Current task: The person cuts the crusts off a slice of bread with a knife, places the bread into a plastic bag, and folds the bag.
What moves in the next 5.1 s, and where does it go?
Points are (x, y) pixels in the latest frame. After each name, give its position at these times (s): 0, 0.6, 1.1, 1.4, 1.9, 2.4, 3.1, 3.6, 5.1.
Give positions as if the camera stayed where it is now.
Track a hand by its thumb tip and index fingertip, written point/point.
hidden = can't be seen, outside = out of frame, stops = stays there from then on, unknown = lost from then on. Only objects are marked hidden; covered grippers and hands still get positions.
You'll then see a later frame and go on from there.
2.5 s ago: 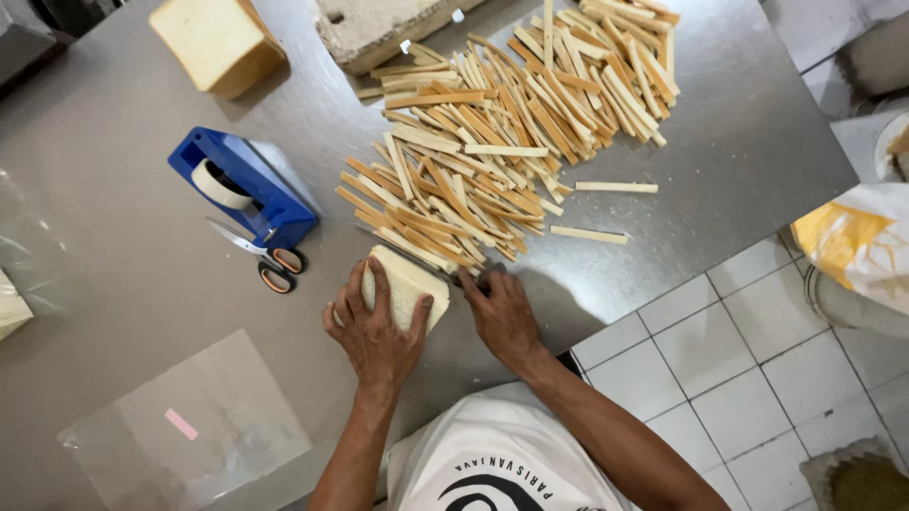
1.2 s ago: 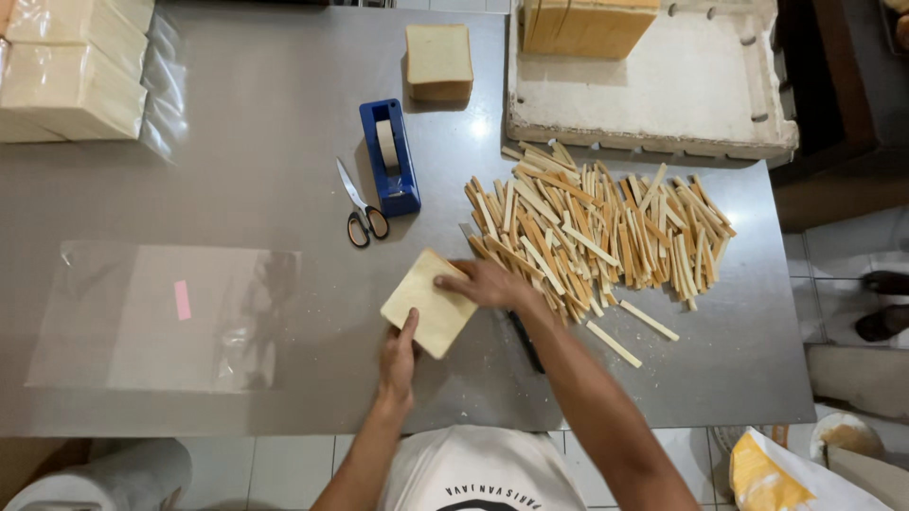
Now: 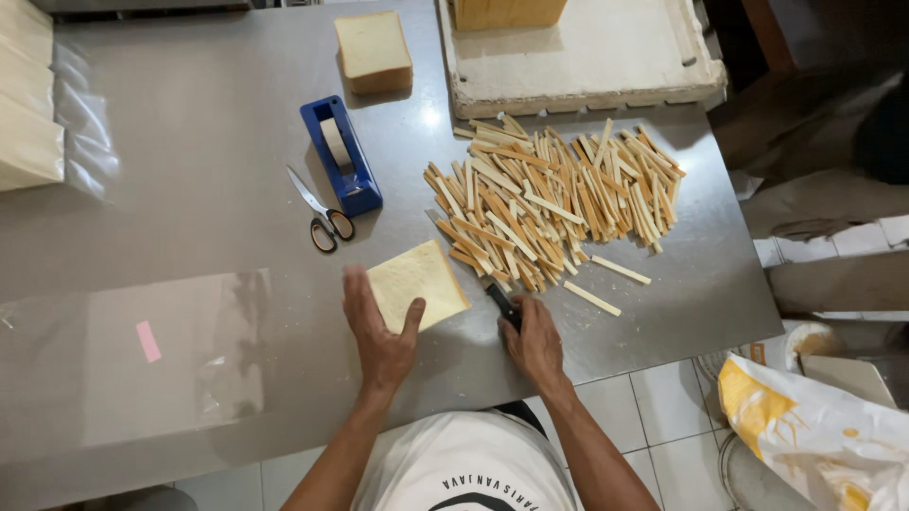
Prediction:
stack of white bread slices: (416, 288) (427, 282) (433, 280) (433, 280) (433, 281) (433, 279) (433, 281) (436, 281) (443, 279)
black-handled bread knife: (480, 277) (515, 296) (479, 312) (474, 317) (473, 315) (471, 308) (479, 312) (483, 309) (478, 297)
left hand: (423, 306)/(362, 272) (460, 296)/(440, 253) (455, 288)/(439, 248) (451, 288)/(437, 252) (450, 292)/(438, 251) (451, 289)/(441, 253) (458, 297)/(444, 260) (462, 296)/(446, 261) (468, 299)/(448, 258)
right hand: (502, 331)/(514, 310) (530, 360)/(526, 345) (502, 375)/(501, 339) (495, 373)/(492, 341) (496, 374)/(495, 338) (492, 367)/(493, 330) (503, 371)/(497, 341) (510, 368)/(503, 337) (503, 354)/(500, 322)

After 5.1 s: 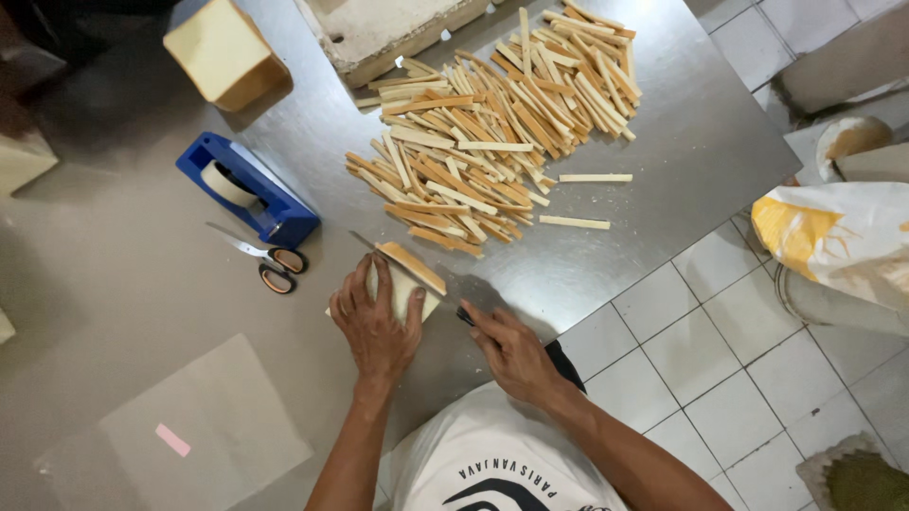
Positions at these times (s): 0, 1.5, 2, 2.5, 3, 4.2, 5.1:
black-handled bread knife: (433, 292) (438, 294) (442, 295) (438, 291) (433, 286) (434, 276) (434, 200)
right hand: (482, 338)/(466, 308) (480, 337)/(464, 309) (481, 332)/(464, 308) (476, 328)/(460, 300) (468, 321)/(452, 297) (465, 305)/(452, 280) (445, 260)/(457, 273)

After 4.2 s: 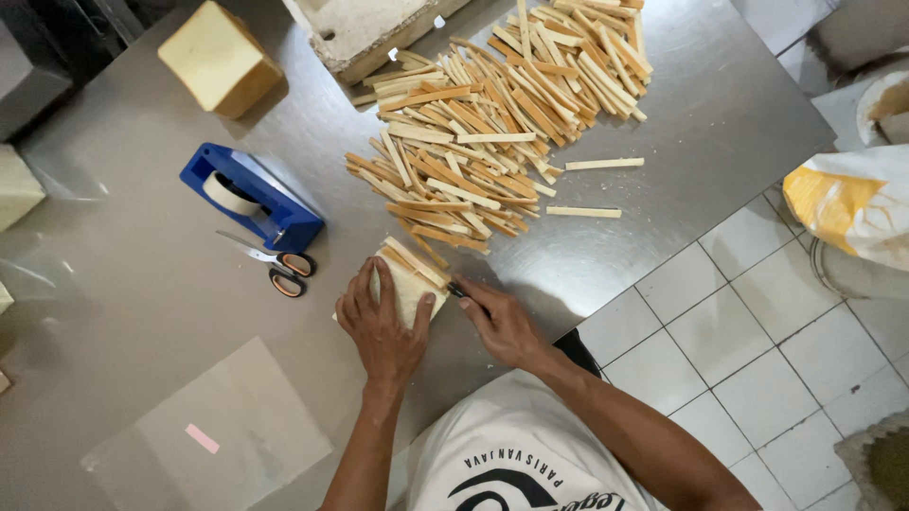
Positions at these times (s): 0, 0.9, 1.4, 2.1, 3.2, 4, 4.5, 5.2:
black-handled bread knife: (435, 277) (430, 199) (434, 288) (426, 285) (426, 282) (437, 287) stops
right hand: (467, 305)/(453, 279) (445, 260)/(458, 272) (471, 324)/(456, 295) stops

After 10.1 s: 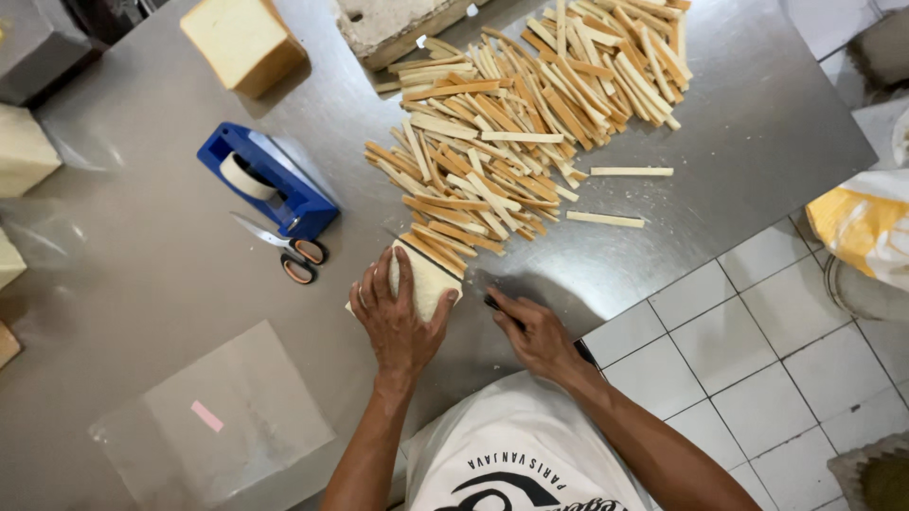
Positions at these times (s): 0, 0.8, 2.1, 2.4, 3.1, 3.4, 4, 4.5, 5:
black-handled bread knife: (466, 285) (457, 275) (452, 268) (467, 277) (462, 275) (467, 275) (479, 283) (481, 287) (524, 311)
right hand: (501, 321)/(490, 297) (489, 311)/(479, 285) (482, 301)/(469, 277) (502, 313)/(492, 290) (495, 308)/(483, 285) (496, 306)/(486, 283) (513, 315)/(501, 292) (516, 317)/(506, 295) (562, 348)/(550, 321)

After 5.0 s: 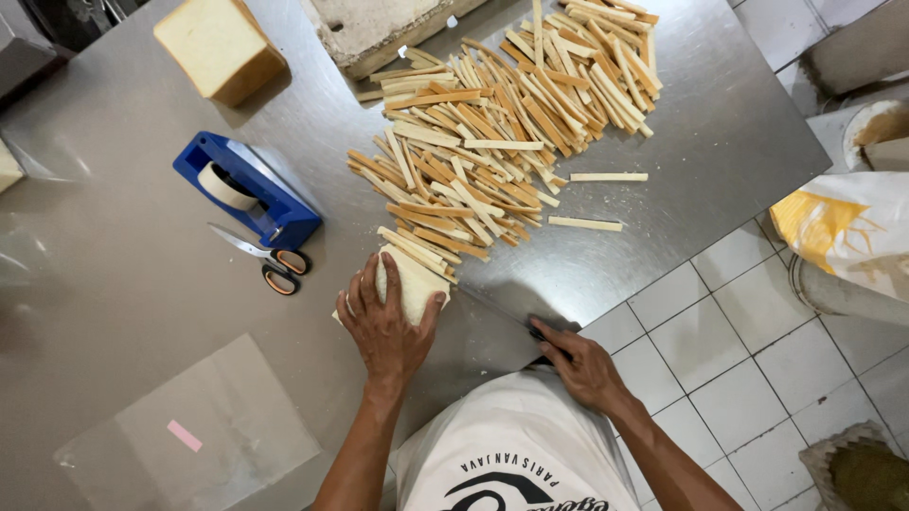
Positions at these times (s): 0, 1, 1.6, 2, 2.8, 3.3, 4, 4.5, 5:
stack of white bread slices: (395, 292) (380, 319) (363, 337) (322, 339) (315, 348) (283, 380) stops
black-handled bread knife: (508, 315) (626, 153) (620, 176) stops
clear plastic bag with pink label: (187, 436) (187, 436) (187, 436) (187, 436) (187, 436) (187, 436) (189, 436) (193, 436) (211, 437)
left hand: (445, 302)/(390, 262) (405, 351)/(326, 337) (360, 368)/(384, 358) (306, 348)/(306, 337) (311, 390)/(299, 365) (309, 429)/(271, 387) (229, 444)/(229, 449) (237, 435)/(239, 438) (256, 439)/(246, 434)
right hand: (546, 351)/(534, 325) (609, 226)/(642, 192) (329, 356)/(350, 316) (319, 328)/(366, 313) (328, 320)/(345, 283) (282, 367)/(299, 309) (234, 484)/(224, 457) (204, 464)/(206, 428) (225, 431)/(232, 402)

